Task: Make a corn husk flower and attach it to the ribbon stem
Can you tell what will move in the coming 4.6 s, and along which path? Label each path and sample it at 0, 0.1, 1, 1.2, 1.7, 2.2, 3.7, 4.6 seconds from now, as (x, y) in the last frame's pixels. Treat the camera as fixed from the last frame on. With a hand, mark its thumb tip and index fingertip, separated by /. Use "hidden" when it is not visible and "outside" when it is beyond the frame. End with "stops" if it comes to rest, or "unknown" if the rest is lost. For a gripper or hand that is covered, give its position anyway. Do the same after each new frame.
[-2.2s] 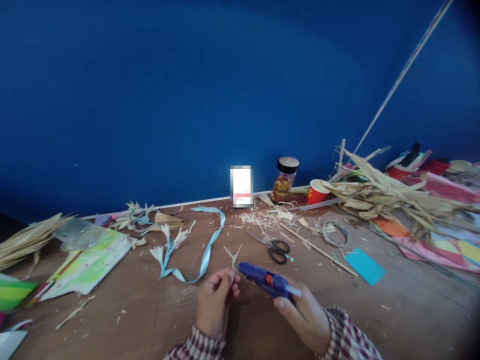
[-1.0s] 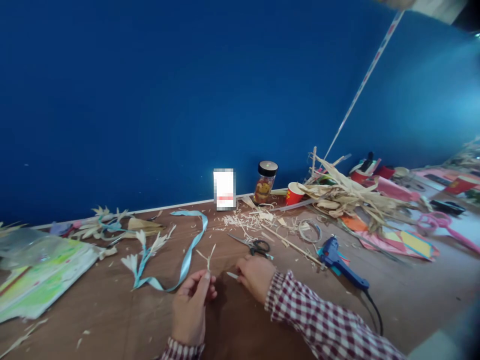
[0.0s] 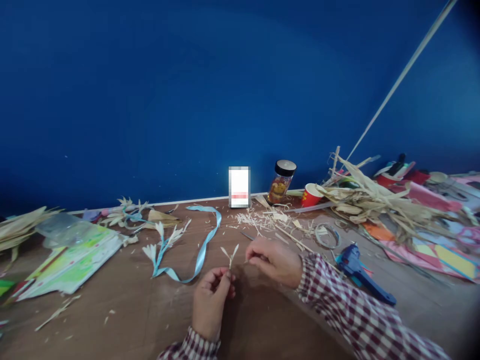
right hand: (252, 259)/(248, 262) (248, 259)/(245, 261) (238, 265)/(239, 262) (238, 264)/(239, 261) (237, 264)/(239, 261) (238, 261)/(238, 260) (236, 266)/(233, 258) (236, 271)/(237, 269)

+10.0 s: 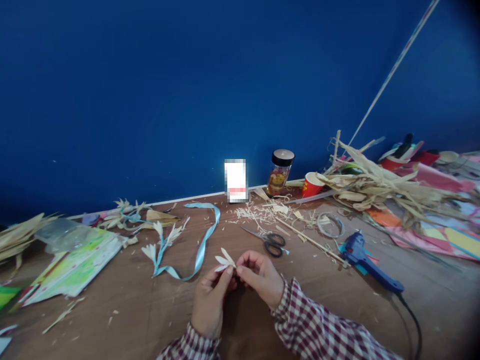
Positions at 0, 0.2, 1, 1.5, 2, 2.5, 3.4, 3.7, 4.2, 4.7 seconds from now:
right hand: (235, 268)/(238, 269) (236, 268)/(239, 268) (236, 269)/(240, 269) (237, 268)/(240, 271) (240, 272)/(231, 271) (239, 275)/(229, 271) (239, 269)/(230, 265) (238, 270)/(229, 272) (236, 274)/(245, 255) (240, 268)/(243, 254)

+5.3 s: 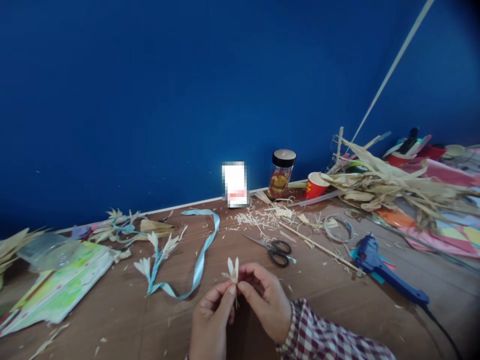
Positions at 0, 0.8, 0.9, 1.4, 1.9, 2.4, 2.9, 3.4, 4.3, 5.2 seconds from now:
small corn husk flower: (234, 277) (237, 278) (237, 277) (237, 276) (239, 278) (241, 273) (237, 278) (240, 282) (232, 299) (235, 297)
left hand: (234, 287)/(237, 282) (236, 288)/(237, 280) (236, 288)/(238, 280) (235, 286)/(232, 279) (237, 288)/(229, 274) (233, 288)/(231, 278) (234, 293)/(233, 278) (234, 300)/(246, 293) (228, 285)/(233, 295) (227, 284)/(233, 294)
right hand: (242, 283)/(237, 275) (240, 281)/(235, 283) (240, 281)/(236, 285) (241, 277)/(236, 280) (239, 287)/(238, 288) (244, 280)/(245, 287) (250, 280)/(244, 284) (247, 282)/(245, 293) (241, 295)/(236, 301) (242, 295)/(237, 302)

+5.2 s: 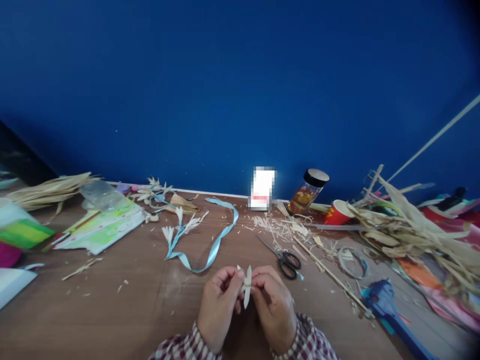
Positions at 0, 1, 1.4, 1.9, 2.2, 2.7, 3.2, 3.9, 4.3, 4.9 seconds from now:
small corn husk flower: (247, 285) (251, 279) (248, 281) (248, 282) (249, 281) (250, 275) (251, 272) (250, 273) (250, 273) (245, 266)
left hand: (242, 271)/(244, 282) (242, 275)/(243, 263) (247, 277)/(249, 286) (247, 277)/(244, 292) (248, 277)/(245, 291) (241, 273)/(245, 271) (251, 280)/(252, 274) (250, 280)/(248, 272) (250, 280)/(251, 274) (247, 274)/(246, 279)
right hand: (254, 286)/(248, 291) (258, 280)/(254, 285) (256, 282)/(251, 287) (257, 283)/(252, 288) (257, 282)/(252, 288) (257, 278)/(253, 283) (258, 277)/(253, 280) (257, 279)/(249, 276) (256, 279)/(258, 279) (251, 290)/(249, 278)

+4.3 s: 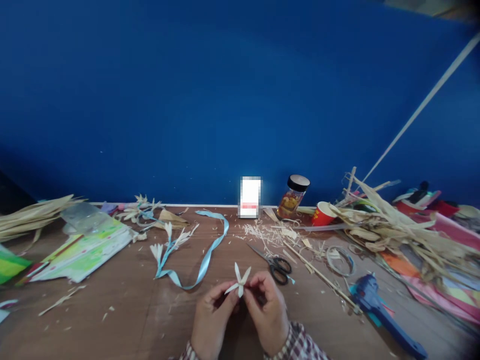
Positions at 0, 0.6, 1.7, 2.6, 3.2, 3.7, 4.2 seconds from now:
small corn husk flower: (240, 283) (234, 277) (246, 284) (249, 287) (246, 284) stops
right hand: (247, 289)/(249, 288) (241, 300)/(239, 289) (249, 296)/(243, 296) (253, 292)/(244, 293) (252, 295)/(248, 292) stops

